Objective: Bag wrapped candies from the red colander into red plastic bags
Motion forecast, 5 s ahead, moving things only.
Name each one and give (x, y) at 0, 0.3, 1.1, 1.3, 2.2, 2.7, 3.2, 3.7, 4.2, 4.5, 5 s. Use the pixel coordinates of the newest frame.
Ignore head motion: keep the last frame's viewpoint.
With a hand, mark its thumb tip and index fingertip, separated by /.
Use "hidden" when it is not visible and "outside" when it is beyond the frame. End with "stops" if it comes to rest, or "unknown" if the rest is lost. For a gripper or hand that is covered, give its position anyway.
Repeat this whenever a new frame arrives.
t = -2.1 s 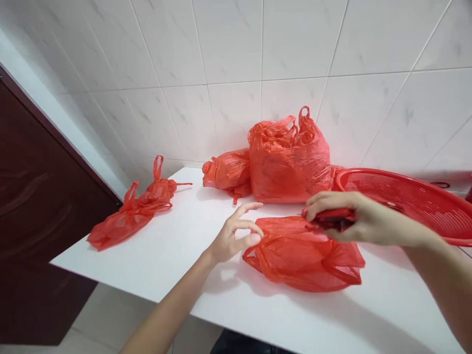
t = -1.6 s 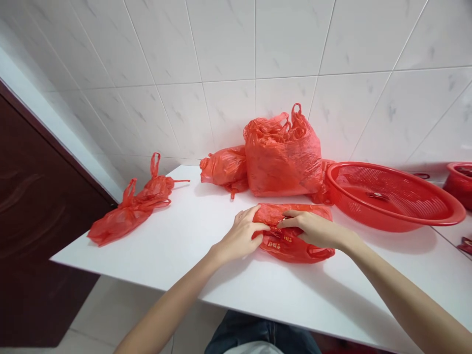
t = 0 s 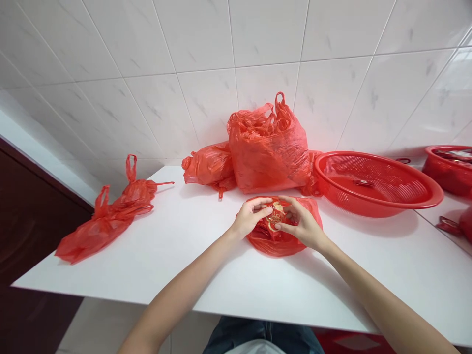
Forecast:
red plastic bag: (282, 232) (282, 232) (282, 232) (282, 232) (277, 222) (279, 223) (279, 221) (274, 221) (279, 249) (275, 227) (274, 215)
handful of red wrapped candies: (276, 220) (280, 209) (275, 211) (275, 214) (272, 227) (273, 226) (275, 226) (271, 225) hidden hidden hidden
left hand: (274, 209)/(274, 201) (279, 218)/(274, 205) (278, 219)/(277, 209) (276, 222)/(276, 213) (250, 217)/(256, 210) (244, 217)/(254, 197) (240, 213)/(250, 202) (225, 219)/(244, 208) (222, 174)/(226, 168) (222, 154)/(225, 148) (295, 166)/(300, 139)
right hand: (275, 224)/(276, 200) (278, 215)/(285, 206) (282, 210)/(279, 211) (281, 214)/(281, 210) (287, 215)/(282, 218) (287, 220)/(279, 212) (309, 228)/(306, 216) (319, 208)/(319, 216) (326, 163)/(329, 167) (334, 141)/(332, 149) (282, 151)/(281, 150)

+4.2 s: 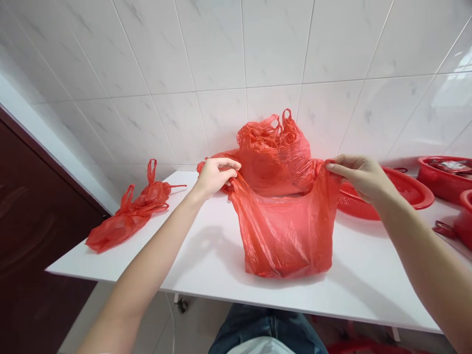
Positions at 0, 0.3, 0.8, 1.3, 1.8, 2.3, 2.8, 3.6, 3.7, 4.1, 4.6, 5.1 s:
red plastic bag: (286, 234) (283, 214) (282, 203) (289, 213) (289, 218) (289, 220) (296, 243) (294, 242) (293, 242) (294, 242) (293, 244) (284, 218)
large red bag stuffed with plastic bags: (274, 157) (274, 157) (274, 157) (274, 157) (274, 157) (286, 164) (271, 162) (272, 163) (273, 162) (269, 162) (275, 146) (275, 146)
left hand: (238, 173)/(241, 169) (241, 156)/(242, 152) (299, 166)/(302, 145) (299, 149)/(297, 143) (275, 178)/(289, 165) (259, 187)/(265, 170) (252, 149)/(252, 145) (259, 168)/(240, 147) (257, 163)/(246, 148) (245, 152)/(246, 151) (285, 195)/(291, 166) (265, 154)/(260, 177)
right hand: (324, 165)/(327, 169) (329, 147)/(329, 154) (288, 153)/(287, 153) (300, 184)/(293, 188) (309, 174)/(304, 187) (310, 179)/(305, 193) (307, 190)/(303, 204) (305, 187)/(302, 200) (304, 188)/(301, 201) (304, 189)/(301, 202) (304, 188)/(302, 202) (321, 172)/(316, 185)

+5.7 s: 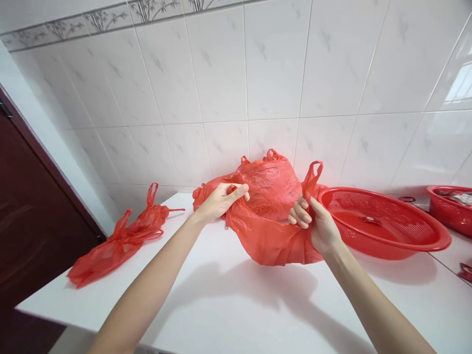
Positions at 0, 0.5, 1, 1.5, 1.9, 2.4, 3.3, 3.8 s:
red plastic bag: (274, 238) (272, 253) (273, 255) (271, 257) (265, 255) (267, 257) (274, 272) (278, 299)
left hand: (251, 186)/(245, 202) (257, 203)/(260, 198) (271, 203)/(272, 203) (273, 205)/(264, 235) (259, 196)/(261, 226) (253, 217)/(247, 213) (299, 239)/(299, 200) (282, 277)/(283, 259)
right hand: (304, 194)/(306, 211) (281, 201)/(290, 218) (268, 222)/(287, 231) (277, 229)/(271, 228) (275, 221)/(268, 220) (290, 249)/(294, 260) (278, 223)/(281, 228) (270, 227)/(277, 232)

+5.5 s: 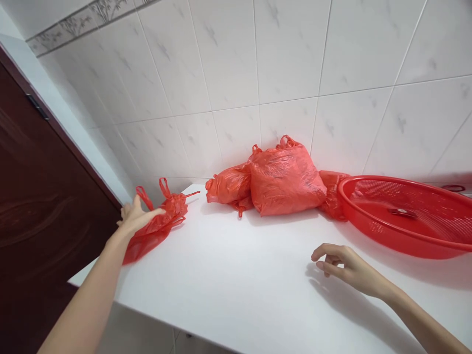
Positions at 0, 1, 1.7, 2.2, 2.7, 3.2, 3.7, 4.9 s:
large red bag stuffed with plastic bags: (285, 180) (292, 179) (291, 181) (293, 181) (292, 173) (286, 175) stops
red plastic bag: hidden hidden (276, 139) (278, 128) (249, 175) (259, 251) (273, 235) (300, 235)
right hand: (316, 261)/(314, 267) (315, 267)/(297, 250) (307, 255)/(294, 225) (289, 234)/(275, 205) (278, 207)/(273, 187) (281, 213)/(274, 194) (306, 254)/(287, 215) (323, 239)/(338, 243)

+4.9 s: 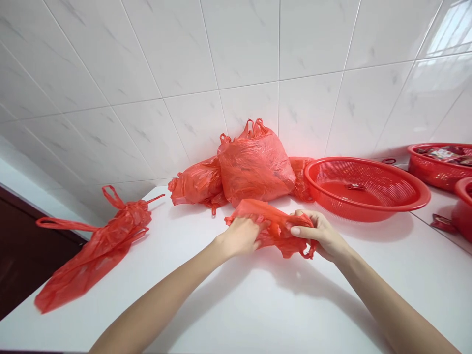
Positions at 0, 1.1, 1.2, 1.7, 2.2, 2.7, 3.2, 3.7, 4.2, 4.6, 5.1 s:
red plastic bag: (271, 226) (262, 260) (259, 254) (263, 248) (255, 244) (262, 247) (265, 239) (272, 245) (274, 256) (271, 254) (272, 252)
right hand: (290, 228)/(304, 228) (294, 239)/(277, 232) (290, 238)/(279, 241) (295, 245)/(290, 231) (276, 239)/(266, 243) (284, 249)/(272, 224) (283, 236)/(277, 234) (286, 261)/(281, 231) (280, 254)/(287, 246) (295, 269)/(280, 240) (292, 261)/(286, 240)

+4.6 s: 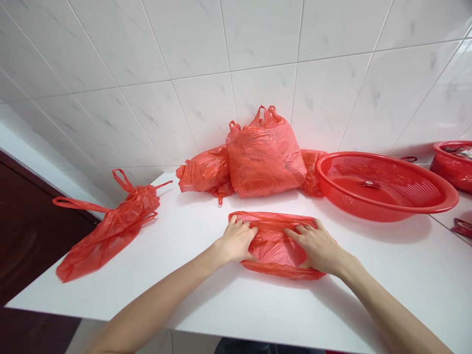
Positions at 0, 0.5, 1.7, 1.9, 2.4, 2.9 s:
red plastic colander: (382, 186) (382, 186) (382, 186) (382, 186) (382, 186) (391, 184)
left hand: (256, 260)/(253, 237) (262, 253)/(260, 244) (237, 204)/(224, 215) (234, 202)/(224, 213) (235, 204)/(223, 214) (237, 207)/(225, 218)
right hand: (300, 262)/(285, 232) (297, 254)/(292, 234) (314, 204)/(315, 210) (315, 201)/(316, 211) (369, 187)/(364, 198) (361, 204)/(366, 220)

